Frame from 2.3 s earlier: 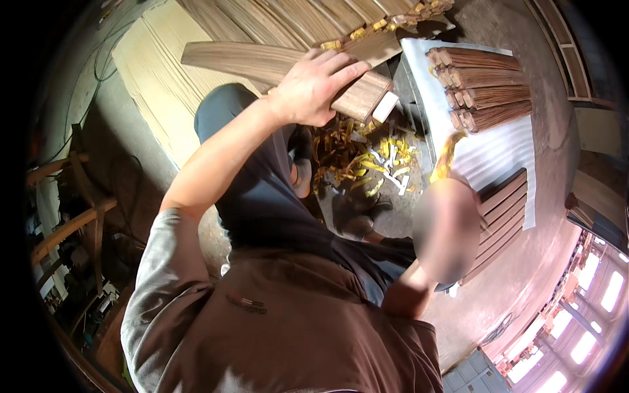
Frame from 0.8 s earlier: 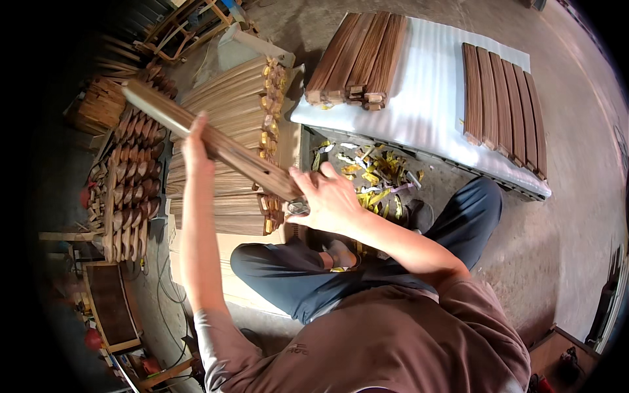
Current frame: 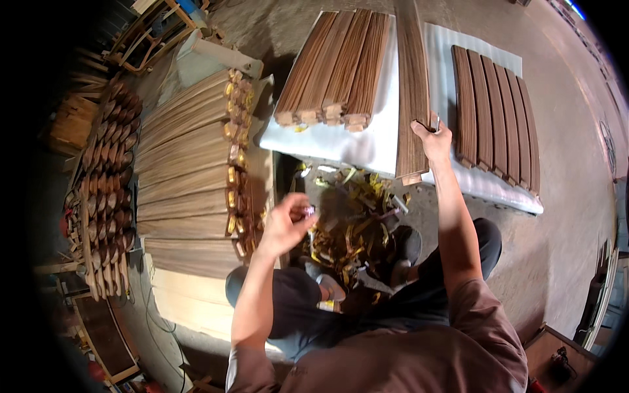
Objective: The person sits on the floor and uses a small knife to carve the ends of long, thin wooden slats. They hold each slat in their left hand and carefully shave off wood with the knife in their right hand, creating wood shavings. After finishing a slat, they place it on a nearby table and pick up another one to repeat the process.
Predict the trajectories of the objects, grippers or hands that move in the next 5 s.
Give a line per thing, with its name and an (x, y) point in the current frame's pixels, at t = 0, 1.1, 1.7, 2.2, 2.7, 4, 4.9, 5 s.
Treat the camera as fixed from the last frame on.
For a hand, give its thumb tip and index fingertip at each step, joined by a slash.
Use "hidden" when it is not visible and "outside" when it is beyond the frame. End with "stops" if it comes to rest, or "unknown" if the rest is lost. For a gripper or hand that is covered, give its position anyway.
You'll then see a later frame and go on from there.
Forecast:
curved wooden slat: (413, 84) (391, 72) (383, 85) stops
curved wooden slat: hidden hidden (189, 278) (201, 272) (198, 285) (225, 310) (215, 300) (215, 300)
small metal utility knife: (434, 124) hidden (401, 157) (408, 210) (403, 214) (300, 293) (284, 266) (284, 265)
strip of yellow tape: hidden hidden hidden (261, 271) (257, 286) (282, 286) (267, 266) (268, 266)
left hand: (314, 219)/(308, 199) (314, 225)/(313, 204) (206, 264)/(206, 270) (241, 270)/(245, 274) (218, 281)/(223, 284) (235, 306)/(239, 281) (217, 289)/(234, 268) (218, 288)/(236, 266)
right hand: (412, 124)/(421, 113) (400, 108)/(402, 103) (384, 154)/(391, 158) (392, 206)/(397, 207) (389, 212)/(394, 212) (290, 293)/(277, 289) (273, 275)/(273, 274) (274, 273)/(274, 272)

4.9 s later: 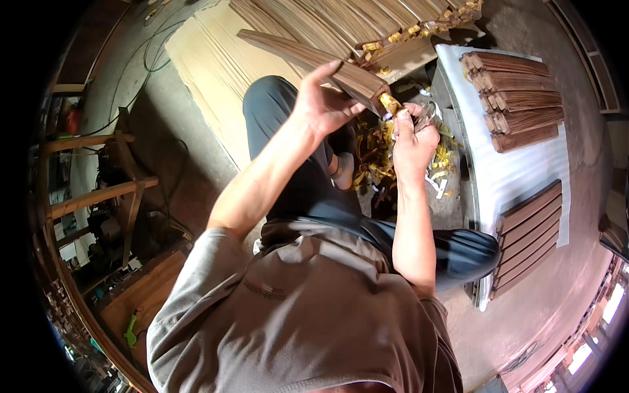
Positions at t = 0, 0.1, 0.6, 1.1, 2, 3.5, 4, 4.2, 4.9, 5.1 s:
curved wooden slat: (313, 62) (312, 62) (316, 74) (314, 98) (311, 109) (323, 83) (317, 75) (309, 76) (315, 1) hidden
small metal utility knife: (420, 122) (419, 122) (421, 139) (447, 158) (400, 184) (407, 163) (446, 169) (432, 143) (498, 175) (492, 175)
strip of yellow tape: (389, 103) (389, 104) (385, 126) (378, 161) (369, 170) (387, 151) hidden hidden hidden hidden
left hand: (336, 58)/(363, 69) (339, 59)/(364, 70) (339, 78)/(363, 83) (326, 109)/(351, 106) (314, 115)/(350, 107) (326, 96)/(362, 79) (335, 86)/(361, 75) (343, 92)/(366, 81) outside unknown
right hand: (398, 114)/(399, 114) (400, 114)/(401, 114) (399, 130)/(401, 126) (457, 142)/(435, 141) (399, 171)/(395, 165) (388, 164)/(387, 167) (446, 164)/(446, 155) (415, 135)/(415, 133) (486, 164)/(494, 151) (494, 151)/(490, 147)

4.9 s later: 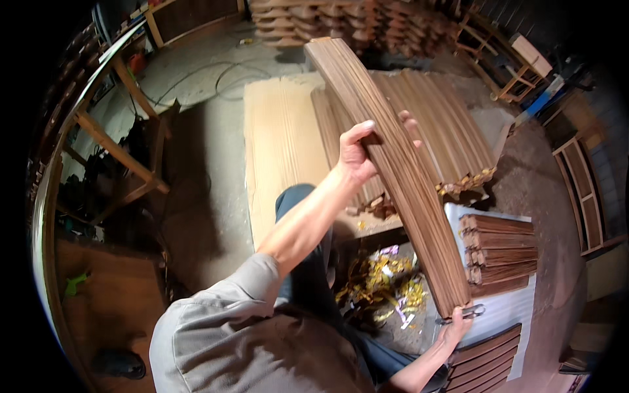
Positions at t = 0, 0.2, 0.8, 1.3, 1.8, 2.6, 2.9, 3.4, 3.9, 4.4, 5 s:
curved wooden slat: (398, 162) (450, 78) (377, 205) (360, 210) (358, 209) (351, 218) (351, 214) (348, 213) (353, 211) (350, 208) (347, 208)
small metal utility knife: (464, 313) (459, 314) (444, 285) (424, 274) (417, 275) (416, 275) (430, 293) (410, 286) (426, 311) (409, 276) (402, 273)
strip of yellow tape: hidden hidden (421, 261) (405, 254) (392, 260) (391, 275) (393, 277) (384, 280) (390, 266) stops
left hand: (377, 133)/(410, 120) (453, 129)/(466, 96) (367, 193)/(398, 190) (350, 214)/(381, 194) (367, 246)/(399, 229) (363, 254)/(396, 245) (364, 260)/(399, 248) (353, 266)/(392, 248) (362, 250)/(396, 237) (357, 253)/(394, 238) (357, 256)/(393, 240)
right hand: (457, 304)/(466, 296) (466, 296)/(464, 293) (426, 271)/(431, 265) (403, 261)/(410, 257) (398, 264)/(401, 260) (396, 273)/(399, 271) (439, 279)/(426, 277) (408, 282)/(411, 278) (418, 296)/(416, 300) (388, 270)/(390, 270) (389, 270)/(390, 273)

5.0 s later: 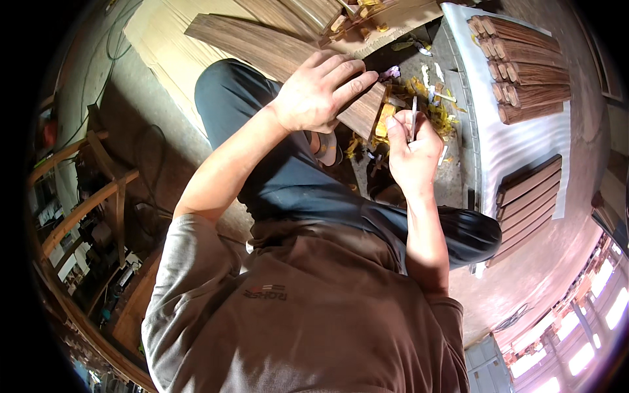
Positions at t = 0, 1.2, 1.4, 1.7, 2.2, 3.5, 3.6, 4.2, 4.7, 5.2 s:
curved wooden slat: (280, 59) (284, 50) (291, 49) (297, 50) (299, 48) (207, 69) (214, 73) hidden (606, 255) (533, 268)
small metal utility knife: (413, 120) (427, 117) (436, 103) (411, 116) (510, 143) hidden hidden (530, 149) (524, 263) (492, 278)
strip of yellow tape: (385, 120) (389, 108) (391, 107) (385, 115) (478, 91) hidden hidden hidden hidden hidden
left hand: (334, 113)/(377, 72) (340, 108)/(369, 63) (340, 105)/(374, 65) (340, 102)/(375, 66) (345, 98)/(385, 63) (188, 63)/(219, 43) (191, 68)/(222, 44) unknown
right hand: (391, 120)/(394, 123) (415, 120)/(413, 114) (409, 97)/(404, 98) (388, 114)/(389, 116) (488, 139)/(491, 127) (295, 170)/(298, 154) (300, 174)/(305, 156) (503, 161)/(549, 152) (524, 253)/(538, 262) (491, 270)/(490, 278)

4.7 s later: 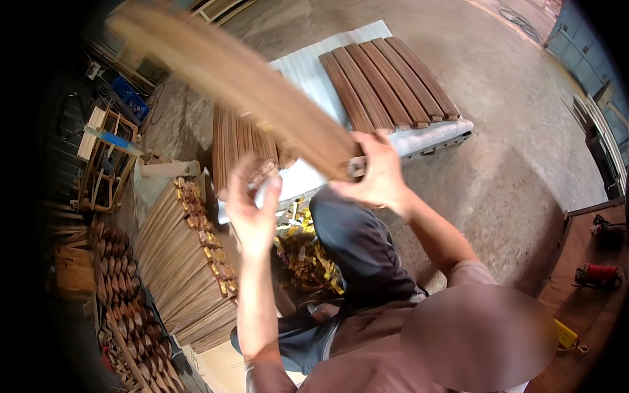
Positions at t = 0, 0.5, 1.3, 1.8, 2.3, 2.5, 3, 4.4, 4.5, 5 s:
curved wooden slat: (246, 86) (420, 68) (412, 63) (411, 68) (411, 70) (409, 67) (411, 95) stops
small metal utility knife: (356, 168) (459, 115) (439, 92) (399, 133) (442, 104) (444, 96) (444, 139) (428, 103) (427, 97) (437, 84)
strip of yellow tape: hidden hidden hidden hidden hidden hidden hidden hidden (424, 103) (410, 99)
left hand: (276, 176)/(255, 157) (356, 202)/(355, 200) (360, 207)/(355, 203) (354, 205)/(351, 203) (362, 207)/(360, 203) (353, 208)/(350, 203) (360, 213)/(359, 205) (356, 211)/(354, 204) stops
right hand: (337, 183)/(353, 140) (448, 121)/(460, 115) (430, 96)/(444, 93) (396, 136)/(400, 139) (433, 110)/(447, 103) (434, 104)/(451, 99) (436, 132)/(435, 139) (424, 103)/(426, 104) (426, 95)/(426, 96) (424, 90)/(422, 92)

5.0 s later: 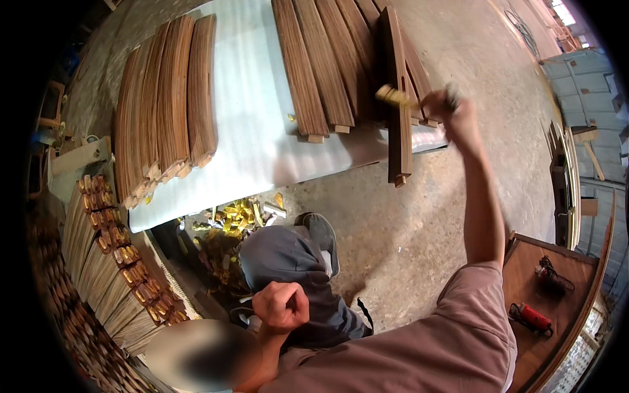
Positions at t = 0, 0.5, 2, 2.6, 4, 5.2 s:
curved wooden slat: (397, 88) (398, 89) (411, 42) (399, 63) stops
curved wooden slat: hidden hidden hidden hidden (163, 350) (184, 359)
small metal utility knife: (451, 100) hidden (432, 98) hidden (218, 258) (215, 342)
strip of yellow tape: (395, 96) (316, 202) (316, 202) hidden hidden hidden
left hand: (296, 286)/(295, 284) (290, 286)/(290, 287) (318, 283)/(320, 283) (312, 280)/(311, 280) (185, 334)/(187, 328) (195, 352)/(193, 342)
right hand: (428, 101)/(423, 102) (408, 144)/(403, 149) (421, 101)/(441, 104) (420, 92)/(423, 92) (198, 250)/(194, 244) (206, 345)/(209, 339)

